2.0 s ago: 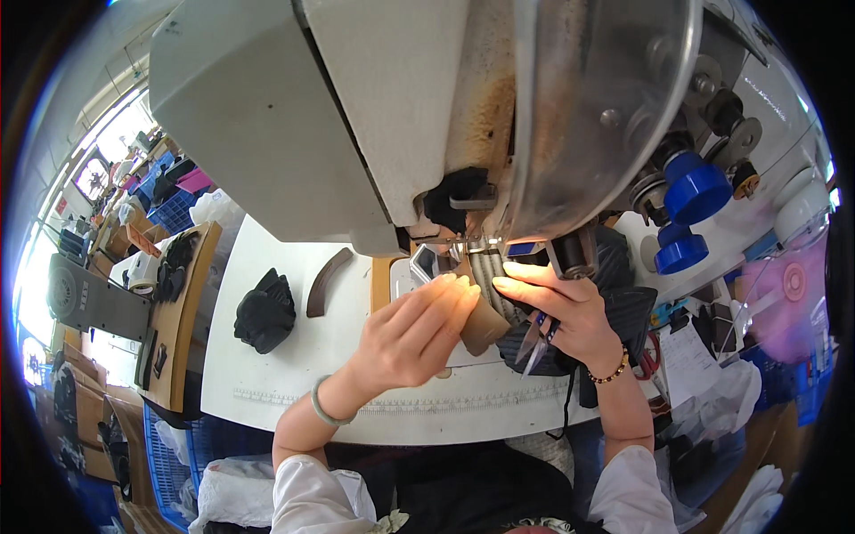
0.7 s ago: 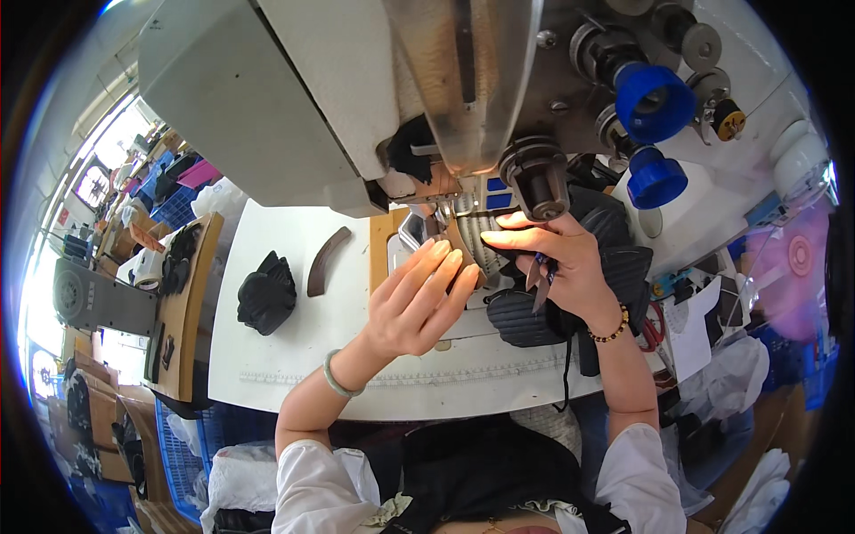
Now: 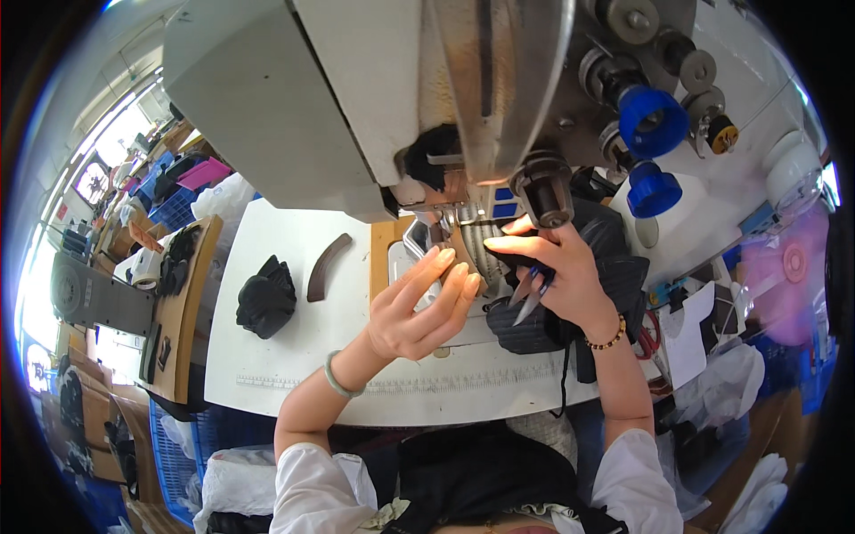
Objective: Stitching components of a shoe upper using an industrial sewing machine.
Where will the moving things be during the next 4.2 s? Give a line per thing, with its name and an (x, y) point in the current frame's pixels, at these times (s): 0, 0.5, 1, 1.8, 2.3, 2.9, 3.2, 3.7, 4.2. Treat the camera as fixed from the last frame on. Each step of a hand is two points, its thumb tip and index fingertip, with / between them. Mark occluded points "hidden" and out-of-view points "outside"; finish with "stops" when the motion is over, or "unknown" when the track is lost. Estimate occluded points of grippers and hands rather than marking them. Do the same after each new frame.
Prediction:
blue-handled thread snips: (532, 290) (547, 295) (543, 289) (543, 287) (541, 287) (536, 276) (534, 279) (515, 278) (612, 342)
ribbed black panel with brown trim: (476, 256) (475, 253) (474, 248) (474, 238) (468, 232) (460, 225) (461, 228) hidden hidden
black ribbed fabric panel: (524, 327) (524, 327) (524, 327) (524, 327) (524, 327) (524, 327) (524, 327) (492, 389) (481, 278)
left hand: (463, 282)/(470, 278) (462, 282)/(471, 278) (447, 274)/(462, 262) (442, 269)/(455, 257) (446, 263)/(451, 247) (443, 255)/(442, 243) (440, 259)/(444, 243) (441, 395)/(468, 384) (433, 291)/(437, 290)
right hand: (532, 268)/(496, 245) (539, 271)/(503, 251) (545, 273)/(504, 245) (546, 273)/(505, 247) (537, 269)/(511, 248) (526, 260)/(514, 238) (527, 260)/(507, 234) (522, 259)/(497, 220) (545, 333)/(545, 275)

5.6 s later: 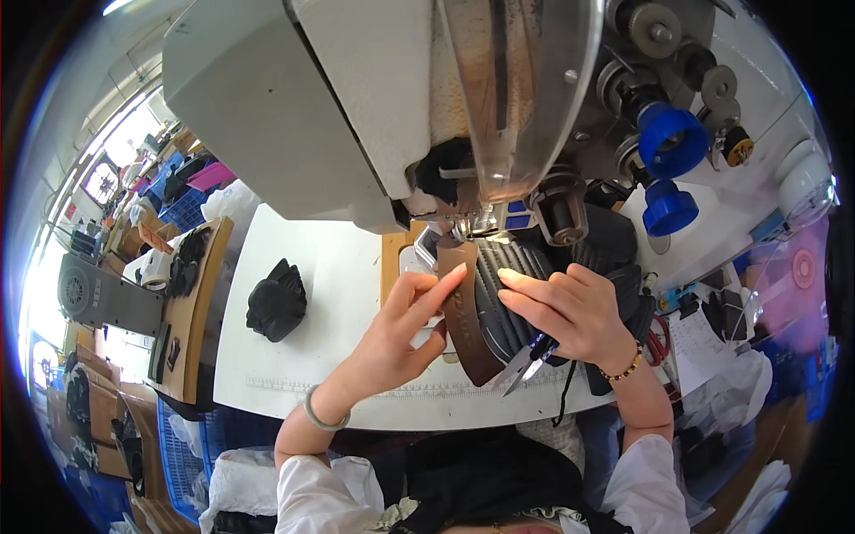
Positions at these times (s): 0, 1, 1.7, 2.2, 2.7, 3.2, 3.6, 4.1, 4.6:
blue-handled thread snips: (529, 359) (538, 357) (538, 351) (547, 342) (554, 335) (562, 333) (552, 324) (569, 262) (579, 215)
curved brown leather strip: (462, 315) (481, 325) (482, 319) (489, 319) (478, 313) (491, 321) (489, 304) stops
black ribbed fabric panel: (513, 296) (515, 288) (516, 285) (517, 285) (516, 282) (521, 282) (515, 273) (527, 274) (527, 274)
left hand: (440, 334)/(466, 272) (446, 308)/(462, 269) (444, 300)/(461, 263) (446, 292)/(462, 260) (446, 299)/(454, 268) (448, 301)/(467, 283) (449, 291)/(466, 263) (405, 228)/(405, 215) (436, 222)/(438, 211)
right hand: (529, 315)/(509, 290) (534, 308)/(510, 288) (522, 315)/(510, 281) (523, 305)/(513, 276) (528, 314)/(509, 289) (535, 309)/(511, 290) (527, 303)/(507, 271) (576, 254)/(576, 237) (569, 225)/(582, 209)

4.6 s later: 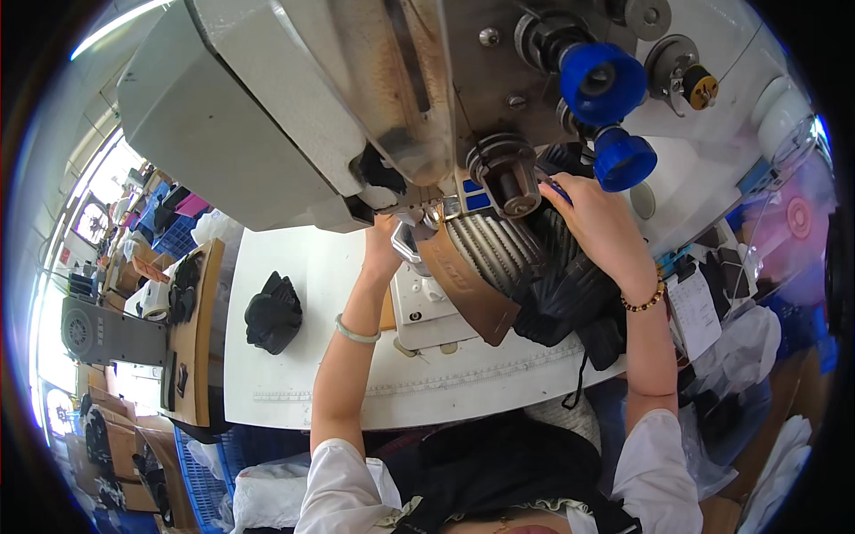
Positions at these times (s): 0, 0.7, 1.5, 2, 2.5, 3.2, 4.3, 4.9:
blue-handled thread snips: (554, 188) hidden hidden hidden (614, 210) (526, 306) (531, 308) (525, 313)
ribbed black panel with brown trim: hidden hidden hidden (211, 215) (240, 308) (256, 315) stops
black ribbed fabric panel: (500, 252) (500, 252) (500, 252) (500, 252) (500, 252) (483, 260) (486, 257) (476, 248)
left hand: (415, 215)/(416, 205) (406, 224)/(390, 202) (403, 212)/(402, 212) (223, 205)/(216, 204) (258, 287)/(257, 290) (216, 312)/(210, 301) (437, 305)/(450, 269) (434, 291)/(446, 260)
right hand: (546, 200)/(558, 182) (502, 193)/(496, 173) (504, 197)/(497, 182) (577, 166)/(569, 134) (603, 213)/(614, 187) (538, 271)/(493, 265) (520, 274)/(489, 264) (516, 280)/(486, 257)

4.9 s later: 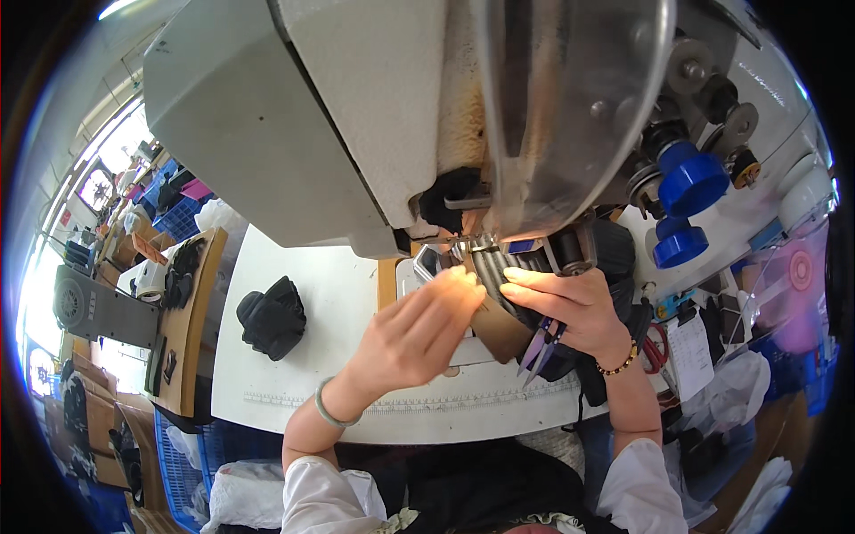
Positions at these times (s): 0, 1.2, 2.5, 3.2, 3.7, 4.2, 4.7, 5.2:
blue-handled thread snips: (540, 348) (529, 333) (533, 316) (547, 320) (546, 316) (543, 297) (537, 304) (521, 278)
curved brown leather strip: (490, 318) (472, 293) (469, 274) (462, 264) (458, 254) (452, 252) (453, 249) hidden
black ribbed fabric panel: (505, 283) (493, 282) (493, 270) (490, 266) (489, 259) (493, 248) hidden hidden
left hand: (453, 318)/(470, 290) (448, 315)/(459, 281) (461, 300)/(474, 293) (449, 295)/(466, 281) (457, 284)/(463, 271) (445, 278)/(453, 265) (445, 280)/(449, 269) (427, 271)/(434, 260)
right hand: (532, 315)/(510, 291) (523, 298)/(503, 278) (536, 283)/(503, 262) (535, 292)/(518, 273) (537, 283)/(517, 264) (543, 275)/(525, 252) (542, 281)/(509, 248) (530, 269)/(520, 244)

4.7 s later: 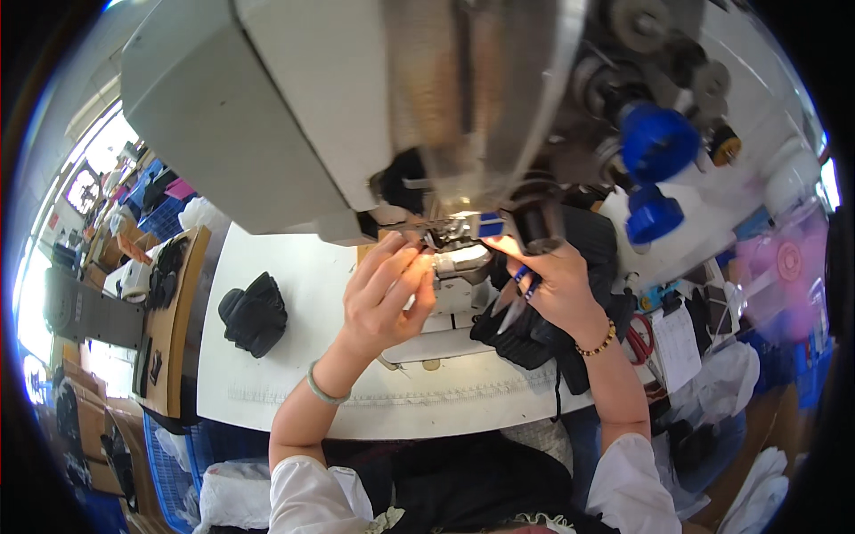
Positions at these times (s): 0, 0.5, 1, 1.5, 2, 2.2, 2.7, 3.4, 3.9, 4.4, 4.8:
blue-handled thread snips: (517, 294) (489, 264) (431, 369) (453, 367) stops
clear plastic bag: hidden (670, 491) (670, 491) (670, 491) (652, 486) (648, 487) (658, 478) (641, 475) (653, 474) (650, 493) (641, 501)
left hand: (423, 271)/(426, 259) (405, 263)/(411, 251) (389, 243)/(392, 230) (381, 241)/(388, 224) (379, 241)/(388, 224) (379, 241)/(387, 224) (380, 244)/(390, 226) (375, 250)/(384, 232) (375, 244)/(385, 227) stops
right hand: (522, 271)/(487, 237) (509, 258)/(498, 233) (463, 395)/(471, 384) (700, 477)/(705, 479) (632, 491)/(631, 488) (611, 510)/(615, 505) (621, 458)/(623, 456) (611, 445)/(608, 439) (634, 448)/(632, 437) (648, 462)/(644, 453) (640, 512)/(649, 497)

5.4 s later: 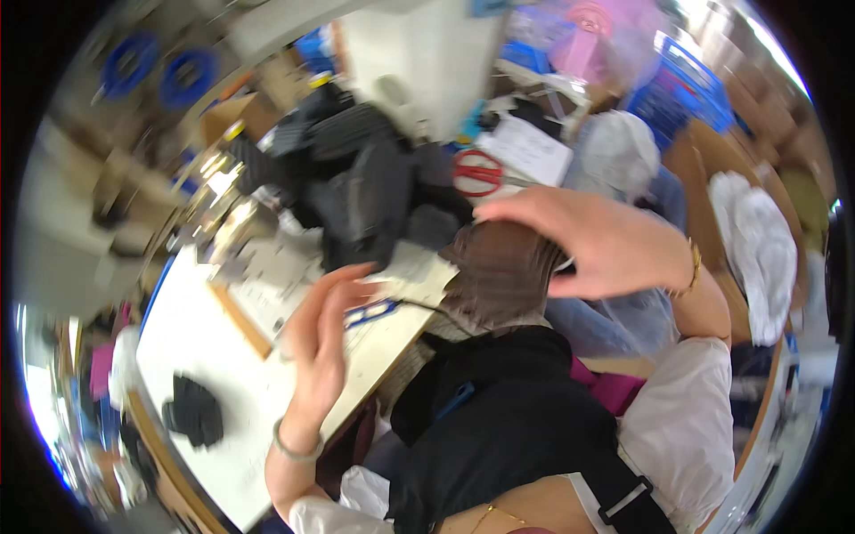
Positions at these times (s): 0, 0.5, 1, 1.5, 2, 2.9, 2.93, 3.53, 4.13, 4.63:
blue-handled thread snips: (363, 315) (363, 315) (363, 315) (363, 315) (363, 315) (363, 315) (363, 315) (343, 321) (408, 222) (411, 153)
stack of brown leather strips: (501, 271) (356, 281) (348, 285) (388, 313) (224, 368) (221, 359) stops
white elastic band: hidden (370, 286) (356, 321) (384, 332) hidden hidden hidden hidden hidden hidden
curved brown leather strip: hidden hidden hidden hidden hidden hidden hidden (223, 337) (246, 314) (234, 302)
black ribbed fabric panel: (375, 194) (375, 194) (375, 194) (375, 194) (375, 194) (375, 194) (375, 194) (375, 194) (384, 184) (384, 123)
left hand: (335, 299)/(357, 279) (397, 358)/(373, 281) (393, 326)/(366, 287) (403, 362)/(342, 274) (235, 381)/(220, 361) (240, 347)/(202, 350) (238, 348)/(200, 352) (225, 331)/(205, 338) (243, 321)/(232, 301) (225, 311)/(203, 277)
right hand: (540, 273)/(493, 216) (413, 253)/(360, 236) (398, 316)/(378, 301) (440, 339)/(413, 337) (613, 137)/(609, 138) (593, 149)/(594, 145) (603, 145)/(603, 140) (367, 328)/(354, 322) (409, 235)/(382, 138) (401, 160)/(388, 83)

